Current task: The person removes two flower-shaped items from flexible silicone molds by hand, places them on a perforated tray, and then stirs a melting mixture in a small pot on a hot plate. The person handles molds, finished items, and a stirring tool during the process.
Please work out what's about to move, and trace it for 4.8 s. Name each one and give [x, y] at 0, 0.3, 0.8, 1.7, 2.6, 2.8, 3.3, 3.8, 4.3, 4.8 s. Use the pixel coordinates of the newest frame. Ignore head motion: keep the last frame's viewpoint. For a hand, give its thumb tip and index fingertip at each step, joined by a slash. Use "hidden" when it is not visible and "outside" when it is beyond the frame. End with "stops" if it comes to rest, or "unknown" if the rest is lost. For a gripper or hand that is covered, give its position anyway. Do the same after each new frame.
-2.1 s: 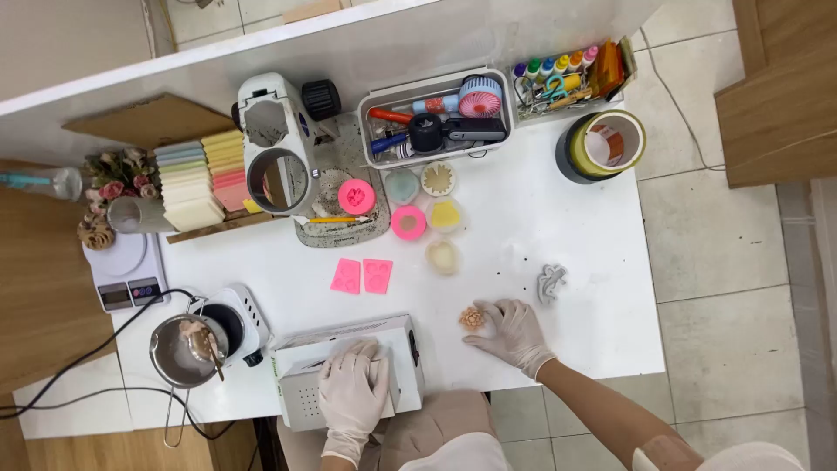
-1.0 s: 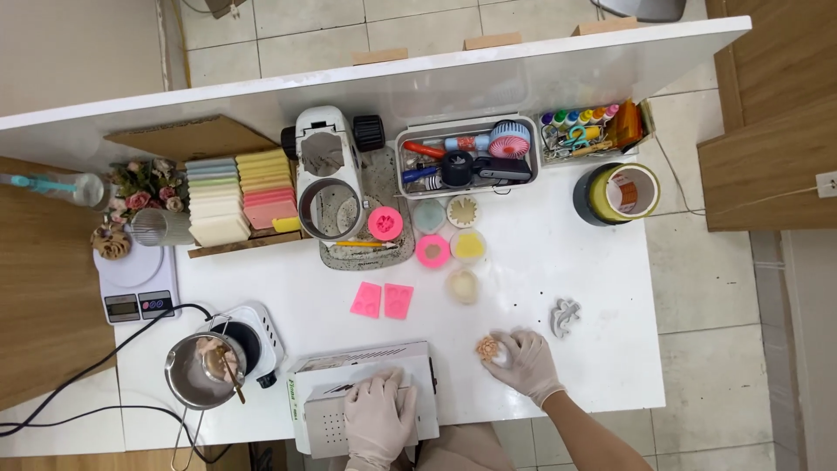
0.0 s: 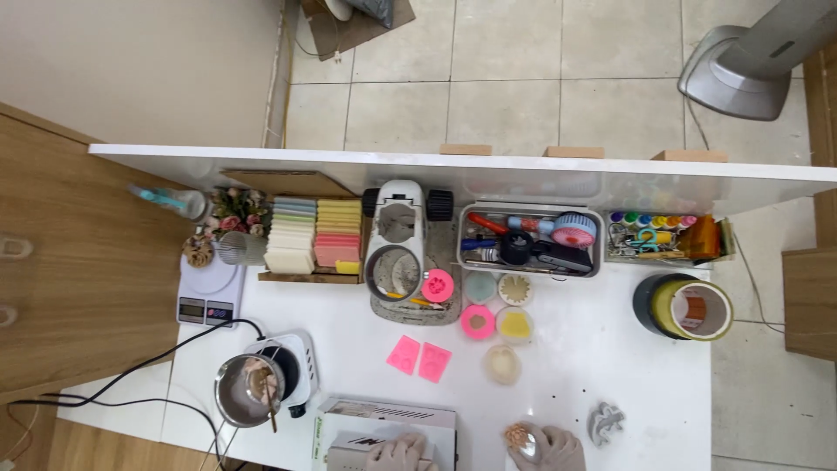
green wax succulent flower: [480, 287] [480, 287] [480, 287] [480, 287] [480, 287] [480, 287] [475, 286] [451, 378] outside outside
translucent silicone succulent mold: [480, 288] [480, 288] [480, 288] [480, 288] [480, 288] [480, 288] [475, 289] [448, 377] outside outside
left hand: [428, 464]/[416, 438] [432, 467]/[419, 438] outside/[420, 466] outside [407, 445]/[397, 422] [411, 438]/[399, 423] unknown
right hand: [511, 446]/[521, 420] [511, 445]/[522, 422] [518, 461]/[533, 431] [485, 467]/[507, 448] [470, 351]/[486, 332] [457, 319]/[487, 296] [461, 303]/[490, 288] [425, 395]/[462, 365] outside outside

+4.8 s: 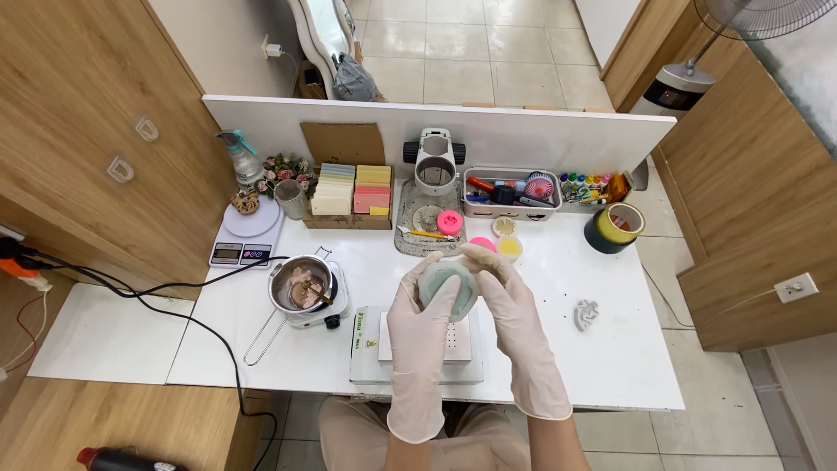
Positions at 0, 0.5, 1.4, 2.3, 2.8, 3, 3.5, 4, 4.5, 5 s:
green wax succulent flower: [447, 289] [457, 300] [454, 313] [456, 308] [451, 283] [456, 287] [452, 299] [457, 299] [442, 282] [455, 303]
translucent silicone succulent mold: [447, 287] [456, 295] [454, 308] [456, 305] [452, 282] [455, 284] [452, 296] [457, 296] [443, 282] [454, 299]
left hand: [453, 283]/[437, 258] [440, 282]/[444, 269] [429, 283]/[439, 283] [426, 276]/[439, 283] [428, 279]/[431, 264] [433, 282]/[436, 263] [418, 284]/[433, 283] [414, 283]/[432, 283] [434, 282]/[431, 269] [430, 282]/[442, 281]
right hand: [474, 280]/[468, 251] [468, 271]/[458, 262] [469, 278]/[457, 284] [479, 274]/[460, 281] [483, 262]/[470, 266] [474, 266]/[461, 265] [474, 275]/[462, 284] [485, 276]/[471, 280] [482, 276]/[459, 274] [466, 274]/[466, 285]

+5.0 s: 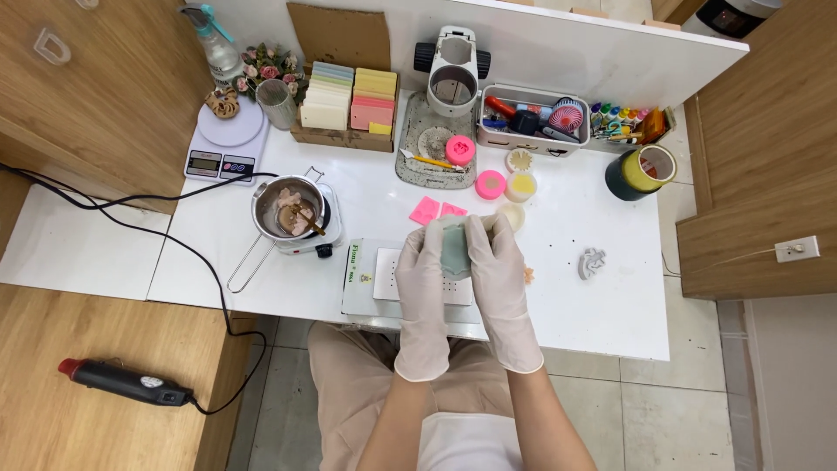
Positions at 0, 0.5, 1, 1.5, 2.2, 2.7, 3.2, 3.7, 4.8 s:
green wax succulent flower: [454, 249] [458, 260] [455, 252] [444, 250] [452, 231] [451, 252] [454, 255] [442, 264] [435, 258]
translucent silicone succulent mold: [454, 245] [458, 255] [456, 249] [447, 250] [452, 233] [451, 251] [455, 252] [449, 261] [442, 255]
left hand: [431, 228]/[444, 227] [421, 230]/[439, 241] [418, 226]/[436, 239] [411, 232]/[429, 238] [419, 229]/[425, 220] [422, 227]/[429, 235] [415, 227]/[446, 226] [408, 234]/[426, 242] [409, 249]/[423, 244]
right hand: [475, 224]/[473, 235] [496, 222]/[479, 238] [495, 220]/[477, 222] [483, 221]/[468, 238] [496, 215]/[458, 225] [473, 224]/[463, 227] [487, 227]/[474, 236] [482, 233]/[470, 238] [475, 223]/[464, 235]

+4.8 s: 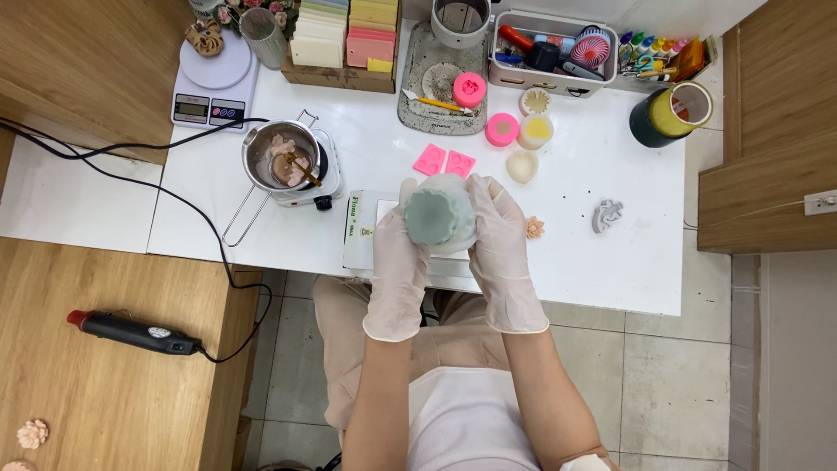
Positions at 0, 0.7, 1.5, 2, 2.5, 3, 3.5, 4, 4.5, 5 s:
green wax succulent flower: [433, 217] [440, 206] [418, 214] [413, 212] [406, 209] [406, 218] [408, 225] [406, 228] [401, 224] [400, 218]
translucent silicone succulent mold: [441, 213] [455, 196] [435, 196] [478, 174] [484, 175] [500, 180] [517, 179] [513, 181] [503, 180] [460, 197]
left hand: [405, 206]/[420, 200] [396, 186]/[430, 175] [397, 178]/[426, 158] [386, 177]/[425, 152] [375, 174]/[421, 150] [364, 176]/[421, 145] [392, 204]/[424, 141] [406, 220]/[423, 147] [352, 189]/[409, 144] [422, 221]/[396, 168]
right hand: [478, 179]/[465, 193] [455, 186]/[467, 171] [436, 196]/[443, 157] [525, 150]/[483, 144] [537, 157]/[481, 145] [555, 156]/[484, 138] [577, 158]/[504, 131] [568, 163]/[508, 139] [560, 164]/[505, 139] [493, 199]/[478, 151]

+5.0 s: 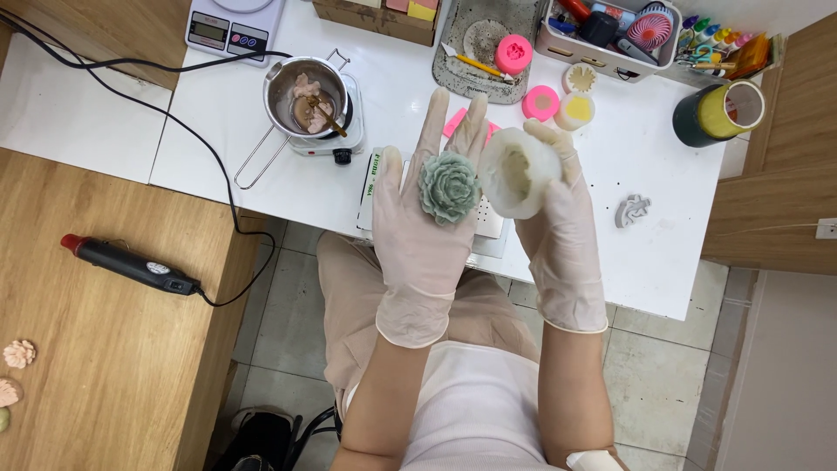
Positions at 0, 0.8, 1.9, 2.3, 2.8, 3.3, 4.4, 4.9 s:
green wax succulent flower: [447, 187] [458, 192] [463, 100] [419, 93] [427, 84] stops
translucent silicone succulent mold: [518, 173] [485, 186] [466, 103] [420, 98] [425, 90] stops
white silicone mold with beige wax flower: [579, 79] [579, 79] [579, 79] [579, 79] [579, 79] [562, 77] [561, 162] [539, 181]
left hand: [465, 194]/[448, 131] [421, 164]/[427, 111] [361, 131]/[401, 115] [348, 125]/[385, 109] [405, 128]/[405, 108] [477, 170]/[463, 139] [564, 166]/[562, 150] [552, 184]/[548, 168]
right hand: [555, 180]/[536, 125] [483, 196]/[492, 138] [466, 86]/[467, 87] [418, 90]/[433, 84] [451, 77]/[465, 61] [543, 78]/[575, 85] [549, 195]/[607, 113] [568, 201]/[601, 131]

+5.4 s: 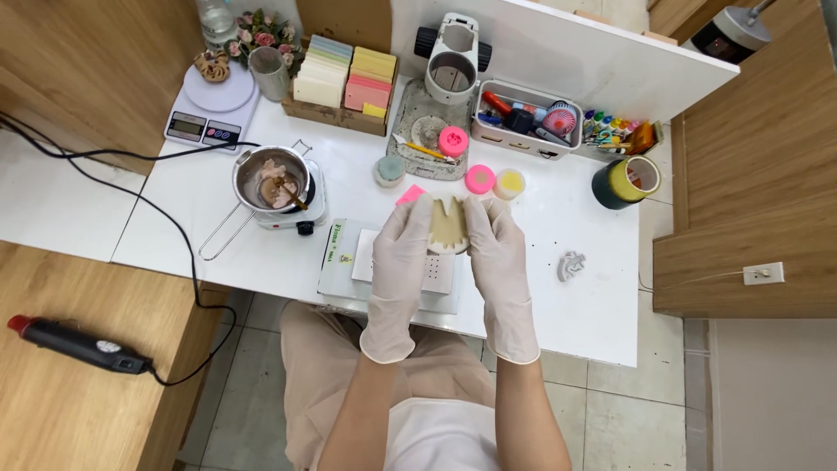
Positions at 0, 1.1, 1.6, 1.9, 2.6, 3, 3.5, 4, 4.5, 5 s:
white silicone mold with beige wax flower: [447, 224] [460, 223] [452, 241] [452, 243] [446, 226] [459, 237] [483, 225] [476, 230] [458, 269] [442, 258]
left hand: [425, 205]/[438, 204] [418, 213]/[439, 216] [428, 214]/[437, 218] [423, 214]/[436, 211] [412, 207]/[428, 218] [431, 210]/[446, 215] [458, 213]/[464, 211] [452, 204]/[466, 217] [454, 230]/[458, 240] [434, 218]/[438, 238]
right hand: [472, 203]/[460, 215] [500, 213]/[469, 211] [482, 220]/[469, 238] [490, 222]/[468, 243] [495, 214]/[462, 239] [491, 215]/[468, 235] [515, 227]/[485, 243] [512, 222]/[481, 236] [481, 240]/[468, 254] [465, 244]/[450, 257]

